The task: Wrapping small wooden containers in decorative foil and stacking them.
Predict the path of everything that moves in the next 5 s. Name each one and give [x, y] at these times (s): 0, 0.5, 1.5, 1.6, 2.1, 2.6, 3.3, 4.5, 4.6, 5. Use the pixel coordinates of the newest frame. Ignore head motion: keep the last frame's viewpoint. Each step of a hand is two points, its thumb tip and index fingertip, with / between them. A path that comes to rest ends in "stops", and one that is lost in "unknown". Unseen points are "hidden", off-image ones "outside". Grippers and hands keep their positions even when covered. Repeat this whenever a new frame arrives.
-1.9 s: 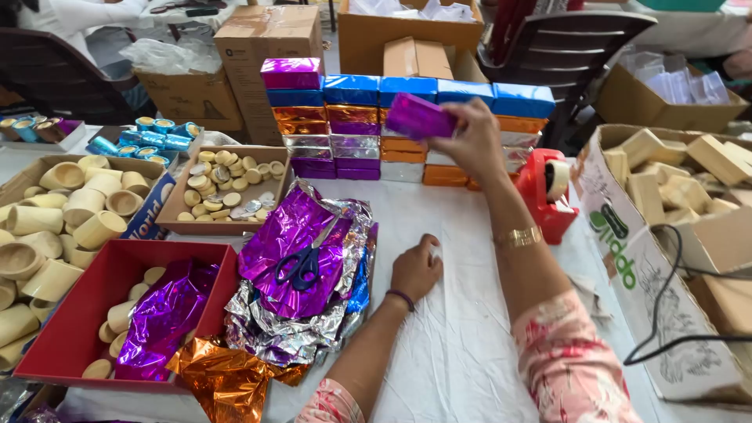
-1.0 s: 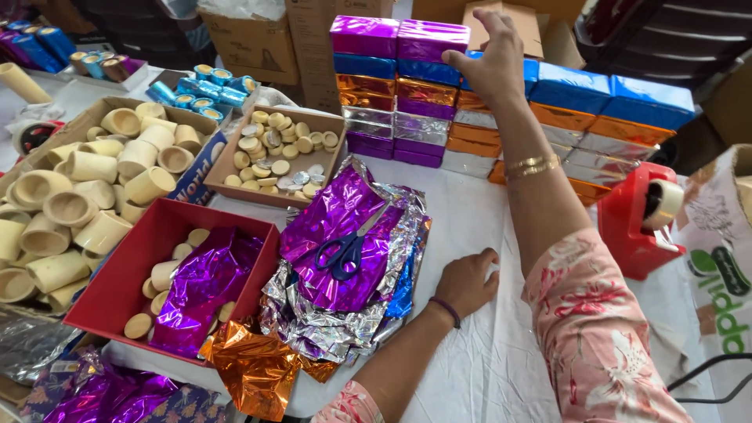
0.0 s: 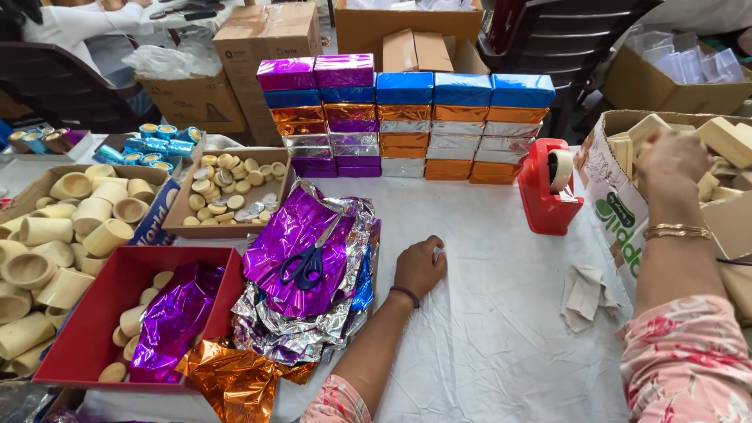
small rectangular wooden container: hidden [461, 239] [463, 240] [445, 247] [446, 247] [444, 244] [449, 244] [445, 244] [458, 240] [453, 244]
small white cloth: [584, 297] [584, 297] hidden hidden [472, 232] [463, 245] [476, 239] [441, 251] [438, 252] [444, 257]
left hand: [444, 255]/[441, 247] [452, 240]/[422, 208] [436, 254]/[433, 238] [452, 263]/[438, 239] [454, 269]/[435, 245] [452, 266]/[432, 241] [452, 267]/[433, 241] [450, 258]/[432, 219] [435, 250]/[436, 234] [433, 249]/[432, 247]
right hand: [643, 150]/[652, 140] [481, 225]/[480, 212] [440, 245]/[438, 234] [455, 239]/[457, 224] [464, 235]/[464, 230] [461, 237]/[461, 235] [468, 232]/[467, 228] [461, 234]/[459, 223] [440, 246]/[437, 236] [440, 245]/[442, 233]

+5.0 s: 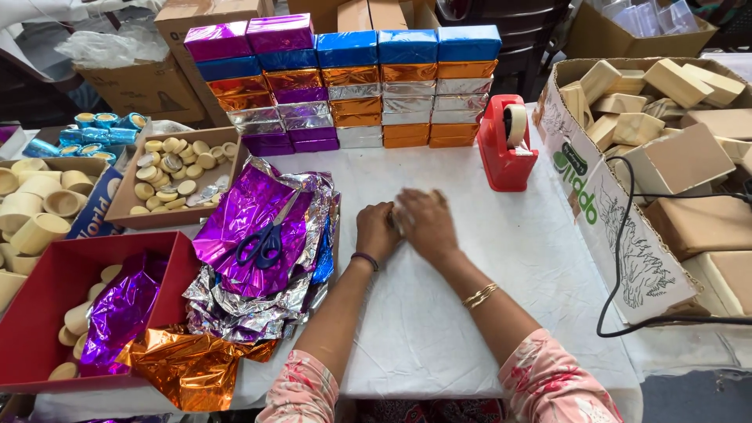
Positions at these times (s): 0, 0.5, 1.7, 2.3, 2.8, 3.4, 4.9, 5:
small white cloth: [401, 219] [393, 218] [402, 214] [433, 199] [410, 214] [419, 209] [394, 213] [409, 213]
left hand: [397, 216]/[395, 214] [396, 221]/[389, 222] [404, 224]/[397, 217] [414, 230]/[397, 215] [405, 227]/[396, 215] [412, 231]/[399, 216] [400, 222]/[391, 219] [406, 229]/[396, 217]
right hand: [399, 208]/[401, 197] [396, 210]/[394, 200] [400, 211]/[399, 204] [423, 196]/[425, 191] [402, 207]/[401, 200] [410, 207]/[409, 199] [400, 213]/[398, 206] [404, 211]/[402, 203]

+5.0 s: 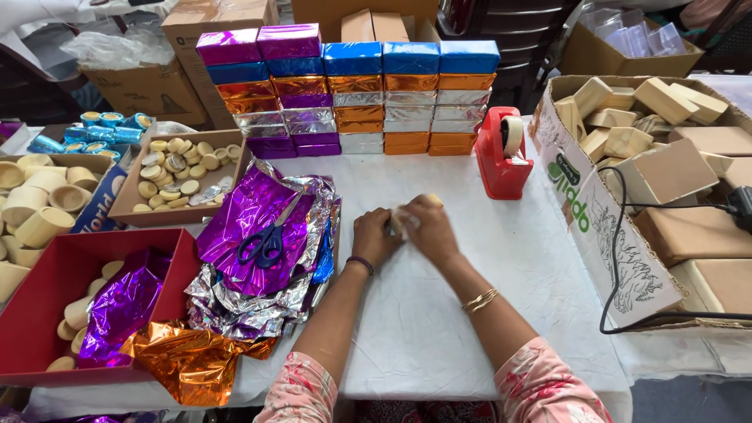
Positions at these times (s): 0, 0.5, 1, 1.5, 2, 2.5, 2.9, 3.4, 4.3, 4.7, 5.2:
small rectangular wooden container: [415, 210] [403, 219] [387, 189] [395, 198] [411, 206] [406, 199] [404, 198] [408, 200] [412, 205] [407, 203] [411, 208]
small white cloth: [407, 220] [421, 213] [409, 208] [418, 213] [433, 204] [423, 224] [421, 225] [425, 220] [433, 220] [429, 233] [434, 229]
left hand: [403, 236]/[394, 224] [411, 235]/[396, 207] [381, 176]/[387, 177] [385, 182]/[398, 179] [404, 188]/[408, 182] [395, 184]/[407, 179] [391, 184]/[404, 178] [397, 185]/[403, 169] [410, 188]/[408, 176] [406, 187]/[401, 175] [414, 196]/[407, 181]
right hand: [402, 217]/[400, 210] [416, 204]/[416, 198] [412, 192]/[412, 186] [404, 207]/[398, 196] [429, 192]/[424, 183] [416, 227]/[406, 218] [411, 223]/[404, 215] [415, 212]/[410, 200] [419, 218]/[416, 210] [414, 230]/[411, 221] [418, 226]/[417, 219]

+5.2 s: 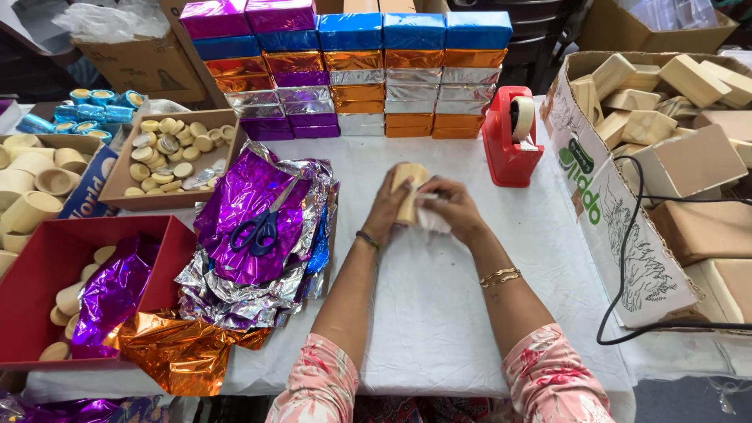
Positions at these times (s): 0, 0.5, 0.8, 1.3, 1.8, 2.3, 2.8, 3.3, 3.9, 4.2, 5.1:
small rectangular wooden container: [408, 192] [408, 196] [396, 186] [401, 185] [403, 190] [409, 195] [406, 193] [408, 195] [421, 200] [400, 187] [392, 185]
small white cloth: [430, 214] [431, 207] [417, 222] [422, 219] [425, 222] [430, 217] [426, 217] [428, 213] [446, 193] [423, 222] [408, 221]
left hand: [410, 179]/[404, 163] [411, 180]/[409, 170] [378, 169]/[389, 159] [384, 168]/[389, 154] [388, 174]/[395, 160] [396, 176]/[403, 162] [392, 175]/[399, 159] [394, 176]/[401, 161] [415, 180]/[422, 167] [405, 177]/[396, 166] [373, 169]/[393, 167]
right hand: [413, 210]/[413, 203] [417, 196]/[418, 188] [403, 217]/[401, 208] [406, 213]/[405, 205] [407, 217]/[406, 208] [412, 208]/[412, 202] [409, 211]/[409, 204] [411, 208]/[411, 201] [436, 180]/[438, 175] [407, 215]/[406, 207] [395, 218]/[390, 208]

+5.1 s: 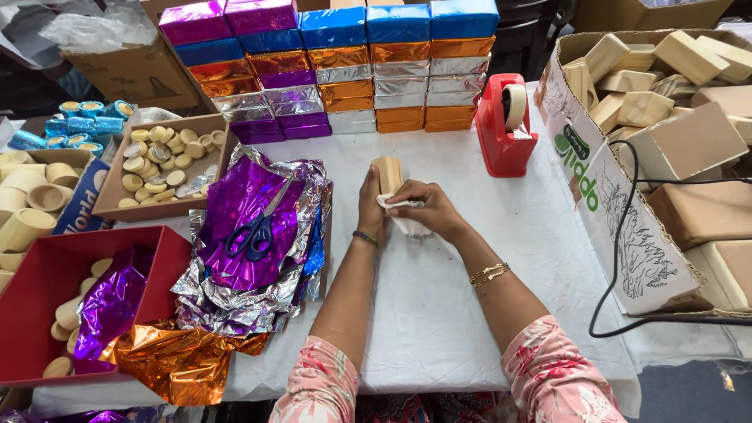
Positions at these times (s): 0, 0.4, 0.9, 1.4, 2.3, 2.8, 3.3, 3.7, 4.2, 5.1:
small rectangular wooden container: [389, 182] [396, 182] [393, 177] [387, 178] [402, 187] [407, 189] [403, 191] [408, 192] [408, 191] [402, 173]
small white cloth: [407, 219] [418, 210] [412, 214] [410, 209] [422, 204] [427, 192] [424, 192] [429, 187] [429, 192] [418, 210]
left hand: [369, 168]/[389, 165] [375, 165]/[393, 155] [373, 160]/[384, 163] [369, 164]/[373, 153] [388, 164]/[403, 156] [396, 165]/[408, 156] [396, 168]/[409, 161] [400, 170]/[413, 161] [398, 168]/[409, 157] [386, 165]/[393, 168]
right hand: [393, 216]/[388, 206] [409, 192]/[409, 183] [401, 202]/[399, 196] [398, 201]/[395, 190] [405, 202]/[400, 195] [414, 184]/[411, 174] [416, 177]/[414, 169] [420, 176]/[417, 168] [417, 182]/[414, 176] [404, 203]/[400, 194]

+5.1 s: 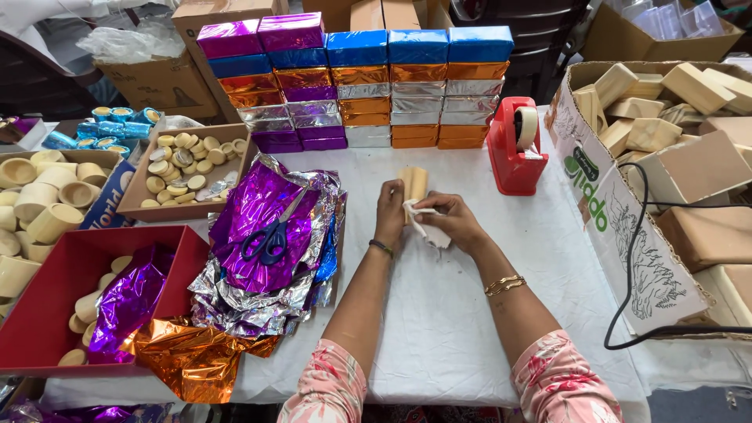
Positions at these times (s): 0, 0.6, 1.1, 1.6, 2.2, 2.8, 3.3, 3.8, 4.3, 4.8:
small rectangular wooden container: [414, 192] [401, 188] [405, 196] [394, 198] [394, 193] [411, 198] [412, 199] [415, 202] stops
small white cloth: [429, 228] [422, 228] [430, 208] [420, 226] [412, 226] [425, 219] [427, 217] [432, 218] [433, 207] [433, 208]
left hand: [398, 183]/[405, 186] [392, 176]/[406, 178] [393, 180]/[401, 176] [380, 181]/[381, 179] [384, 180]/[383, 166] [402, 182]/[410, 179] [402, 185]/[408, 177] [408, 185]/[407, 167] [414, 186]/[419, 182] [412, 189]/[420, 183]
right hand: [415, 221]/[412, 212] [414, 211]/[412, 201] [431, 191]/[427, 184] [411, 209]/[408, 198] [401, 220]/[394, 209] [412, 216]/[407, 205] [414, 212]/[410, 200] [418, 210]/[413, 201] [420, 201]/[417, 190] [419, 200]/[415, 193]

